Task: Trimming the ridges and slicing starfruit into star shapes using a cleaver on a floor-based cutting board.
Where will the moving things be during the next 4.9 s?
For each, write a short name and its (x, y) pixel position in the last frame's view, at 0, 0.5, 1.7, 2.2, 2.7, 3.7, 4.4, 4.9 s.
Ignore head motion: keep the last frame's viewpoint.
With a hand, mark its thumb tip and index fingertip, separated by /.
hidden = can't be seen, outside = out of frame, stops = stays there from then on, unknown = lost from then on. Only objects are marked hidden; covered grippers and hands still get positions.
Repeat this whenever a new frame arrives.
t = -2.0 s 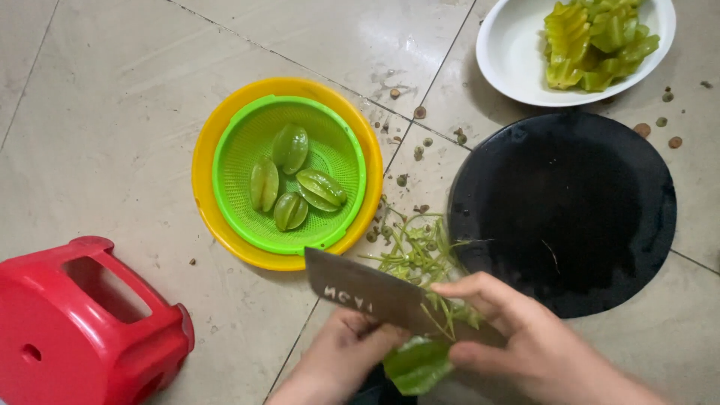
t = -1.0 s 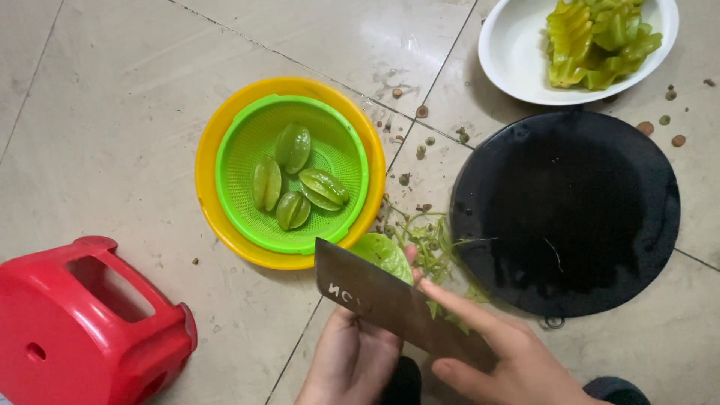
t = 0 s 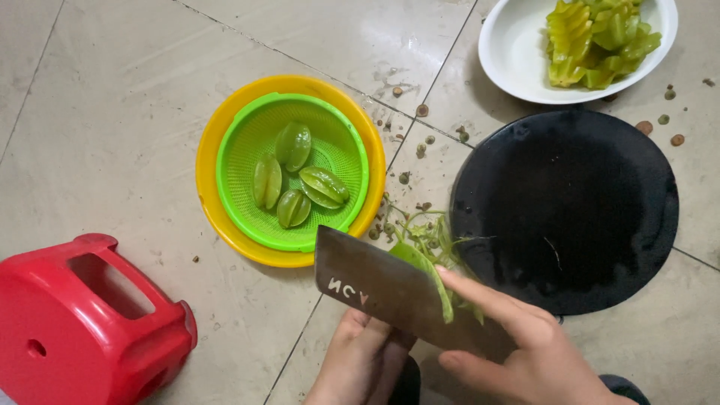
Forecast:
steel cleaver: (399, 295) (395, 295) (381, 336) (382, 330) (392, 308) (389, 316) (397, 288) (388, 294)
green starfruit: (407, 273) (410, 304) (373, 278) hidden hidden (387, 273) (423, 344) (368, 323)
left hand: (386, 304)/(405, 291) (381, 310)/(399, 306) (335, 268)/(375, 247) unknown
right hand: (451, 370)/(439, 275) (470, 372)/(433, 280) (428, 393)/(413, 299) (429, 389)/(417, 296) (445, 378)/(422, 283) (439, 381)/(420, 290) (460, 355)/(421, 276) (444, 330)/(444, 252)

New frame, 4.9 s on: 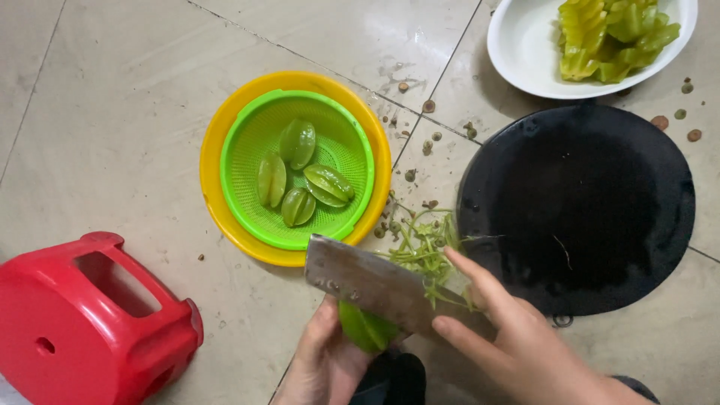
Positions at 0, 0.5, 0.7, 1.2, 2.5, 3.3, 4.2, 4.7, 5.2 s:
steel cleaver: (388, 292) (369, 338) (364, 342) (445, 289) (599, 228) (575, 208) (601, 229) (575, 216) (596, 230)
green starfruit: (369, 323) (356, 369) (345, 373) (418, 313) (554, 178) stops
left hand: (331, 310)/(370, 278) (349, 338)/(348, 295) (340, 338)/(341, 297) (418, 271)/(432, 265) (550, 201)/(549, 188) (554, 202)/(551, 190) (553, 205)/(547, 198) (551, 205)/(547, 197) (548, 201)/(548, 191)
right hand: (445, 329)/(446, 250) (436, 280)/(417, 277) (439, 302)/(420, 295) (492, 375)/(518, 286) (645, 314)/(638, 269) (612, 290)/(604, 248) (650, 320)/(639, 272) (612, 297)/(607, 257) (646, 327)/(643, 281)

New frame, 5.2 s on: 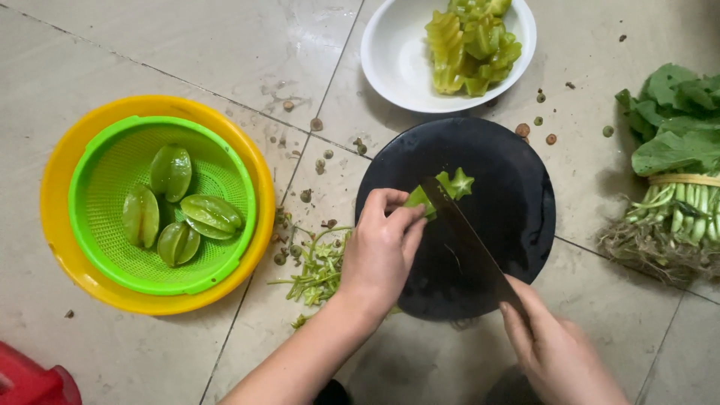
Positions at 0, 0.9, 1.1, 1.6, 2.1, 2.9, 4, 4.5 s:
steel cleaver: (466, 239) (469, 243) (451, 232) (464, 243) (442, 230) (468, 249) (441, 232) (505, 250)
green starfruit: (424, 199) (423, 200) (426, 198) (423, 201) (427, 199) (433, 200) (437, 194) (461, 205)
left hand: (419, 224)/(418, 214) (420, 223)/(415, 218) (420, 224)/(417, 217) (420, 224)/(414, 218) (410, 217)/(405, 211) (420, 223)/(414, 217) (420, 223)/(415, 217) (404, 223)/(462, 162)
right hand: (508, 320)/(503, 279) (511, 326)/(504, 285) (481, 305)/(478, 269) (509, 326)/(501, 287) (481, 305)/(475, 269) (513, 332)/(506, 293) (477, 307)/(472, 270) (517, 320)/(512, 294)

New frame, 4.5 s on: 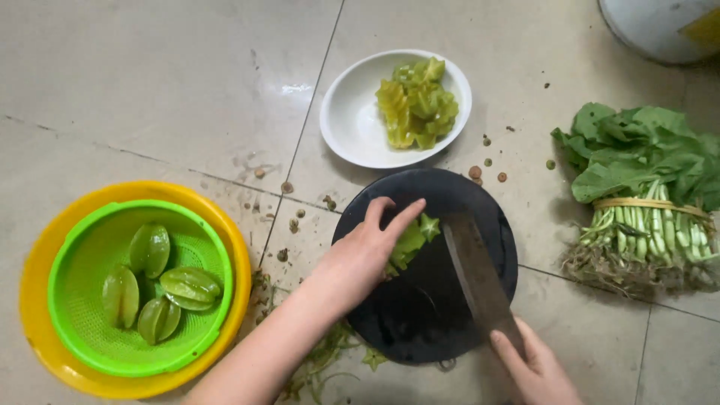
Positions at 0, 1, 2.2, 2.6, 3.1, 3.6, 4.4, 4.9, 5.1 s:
steel cleaver: (477, 276) (447, 171) (391, 247) (321, 300) (283, 372) (282, 352) (270, 387) (270, 392) (263, 396)
green starfruit: (407, 242) (380, 122) (334, 141) stops
green starfruit: (150, 250) (150, 250) (167, 233) (239, 293) (287, 320) (292, 366) (264, 335) (275, 345) (274, 347)
left hand: (370, 262)/(413, 201) (366, 146)/(363, 90) (186, 239)/(149, 219) (217, 314)/(234, 282) (265, 345)/(284, 315) (283, 360)/(292, 318) (242, 381)/(250, 338) (243, 386)/(256, 341) (244, 391)/(257, 344)
right hand: (497, 344)/(490, 319) (467, 235)/(456, 222) (425, 328)/(421, 258) (378, 373)/(354, 298) outside/(317, 319) outside/(321, 326) outside/(296, 352) outside/(304, 335) outside/(299, 338)

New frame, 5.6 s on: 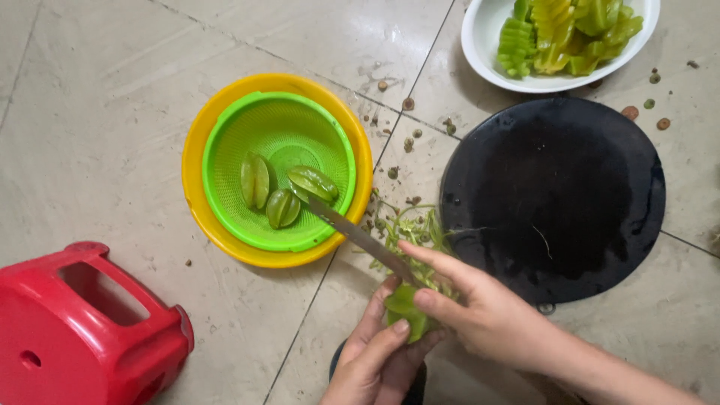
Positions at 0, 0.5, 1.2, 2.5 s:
steel cleaver: (358, 236) (375, 301) (384, 280) (384, 310)
green starfruit: (406, 313) (381, 267) (401, 313) (368, 267)
left hand: (402, 327)/(401, 276) (362, 301)/(379, 284) (394, 325)/(395, 283) (373, 308)/(377, 241)
right hand: (422, 296)/(404, 248) (419, 360)/(406, 279) (435, 343)/(414, 263) (441, 367)/(414, 282)

